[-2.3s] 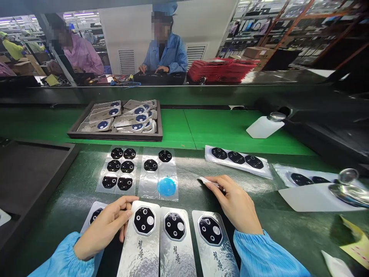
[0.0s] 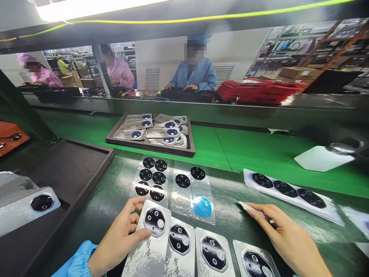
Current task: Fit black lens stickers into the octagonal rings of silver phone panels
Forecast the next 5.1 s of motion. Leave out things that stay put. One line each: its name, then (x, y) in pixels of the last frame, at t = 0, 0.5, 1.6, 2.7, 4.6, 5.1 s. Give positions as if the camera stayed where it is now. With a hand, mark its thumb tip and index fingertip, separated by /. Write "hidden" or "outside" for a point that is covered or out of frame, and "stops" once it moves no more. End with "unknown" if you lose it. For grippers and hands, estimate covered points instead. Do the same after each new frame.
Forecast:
silver phone back panel: (149, 246) (149, 243) (148, 240) (148, 240) (157, 203) (157, 205)
left hand: (151, 229)/(147, 199) (153, 225)/(148, 201) (152, 226)/(147, 203) (150, 225)/(147, 202) (144, 206)/(140, 195) (143, 206)/(142, 194)

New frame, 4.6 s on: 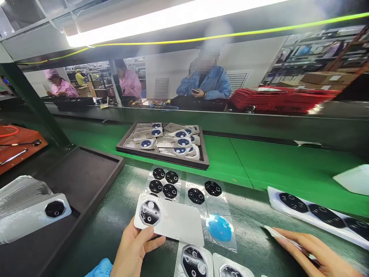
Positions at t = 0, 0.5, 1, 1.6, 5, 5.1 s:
silver phone back panel: (169, 219) (169, 221) (170, 222) (142, 263) (158, 273) (158, 273)
black tweezers: hidden hidden (299, 248) (308, 247) (292, 257) (292, 257)
small white wiping cloth: hidden hidden (273, 233) (282, 232) (274, 237) (274, 237)
left hand: (155, 221)/(151, 208) (155, 221)/(152, 206) (154, 220)/(153, 206) (151, 243)/(149, 230) (143, 275)/outside (140, 270)/(149, 276)

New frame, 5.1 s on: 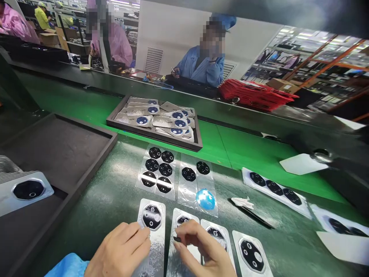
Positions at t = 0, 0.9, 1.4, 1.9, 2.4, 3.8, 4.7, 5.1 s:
small dark putty blob: hidden (168, 223) (167, 223) (161, 221) (153, 224) (153, 225) (156, 215) (156, 214)
left hand: (148, 247)/(152, 248) (154, 249)/(154, 248) (155, 247)/(154, 247) (152, 243)/(153, 246) (153, 244)/(152, 249) (151, 244)/(151, 251) (150, 238)/(149, 243) (150, 235)/(150, 239)

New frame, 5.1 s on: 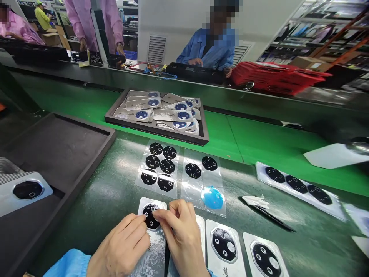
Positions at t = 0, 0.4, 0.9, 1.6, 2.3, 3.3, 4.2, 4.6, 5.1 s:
small dark putty blob: (154, 215) (151, 214) (147, 214) (147, 214) (146, 215) (146, 216) (166, 200) (321, 234) (274, 217)
left hand: (147, 237)/(148, 240) (145, 239)/(147, 238) (147, 240)/(148, 237) (146, 239)/(148, 238) (145, 238)/(148, 238) (146, 236)/(149, 238) (144, 235)/(146, 244) (144, 235)/(146, 248) (139, 243)/(147, 239)
right hand: (163, 212)/(156, 214) (160, 211)/(154, 215) (158, 211)/(151, 215) (159, 211)/(151, 215) (157, 212)/(148, 216) (156, 217)/(149, 217) (174, 203)/(166, 205) (316, 235)/(300, 229) (250, 207)/(241, 211)

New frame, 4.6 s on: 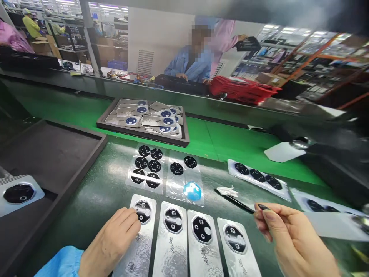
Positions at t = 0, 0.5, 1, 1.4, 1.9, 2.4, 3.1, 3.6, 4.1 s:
silver phone back panel: (239, 249) (239, 249) (239, 249) (247, 273) outside (191, 236) (192, 236) (192, 236) (194, 239)
small dark putty blob: (262, 207) (235, 200) (216, 196) stops
left hand: (133, 226)/(135, 239) (129, 235)/(136, 230) unknown
right hand: (259, 208)/(253, 208) (222, 197)/(216, 201) (233, 210)/(224, 201) (253, 237)/(239, 223) (257, 221)/(261, 234) (196, 200)/(194, 210) (194, 199)/(192, 210) (194, 200)/(193, 210) (205, 193)/(197, 195)

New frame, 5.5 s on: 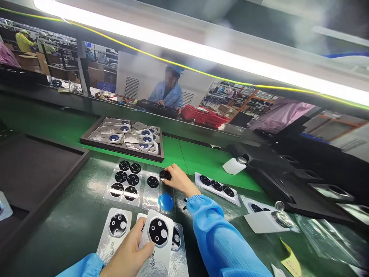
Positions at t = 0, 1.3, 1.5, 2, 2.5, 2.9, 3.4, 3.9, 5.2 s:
black octagonal lens sticker: (165, 175) (188, 210) (187, 209) (186, 210) (185, 210) (163, 225) stops
left hand: (155, 242)/(159, 218) (158, 233)/(157, 215) (157, 233)/(156, 214) (158, 231)/(157, 215) (158, 232)/(158, 216) (155, 236)/(156, 213) (153, 239)/(151, 216) (153, 239)/(152, 214) (147, 232)/(142, 219)
right hand: (165, 179)/(164, 172) (187, 217)/(183, 205) (187, 217)/(184, 202) (186, 217)/(185, 205) (185, 217)/(183, 206) (170, 238)/(164, 216) (166, 240)/(159, 218) stops

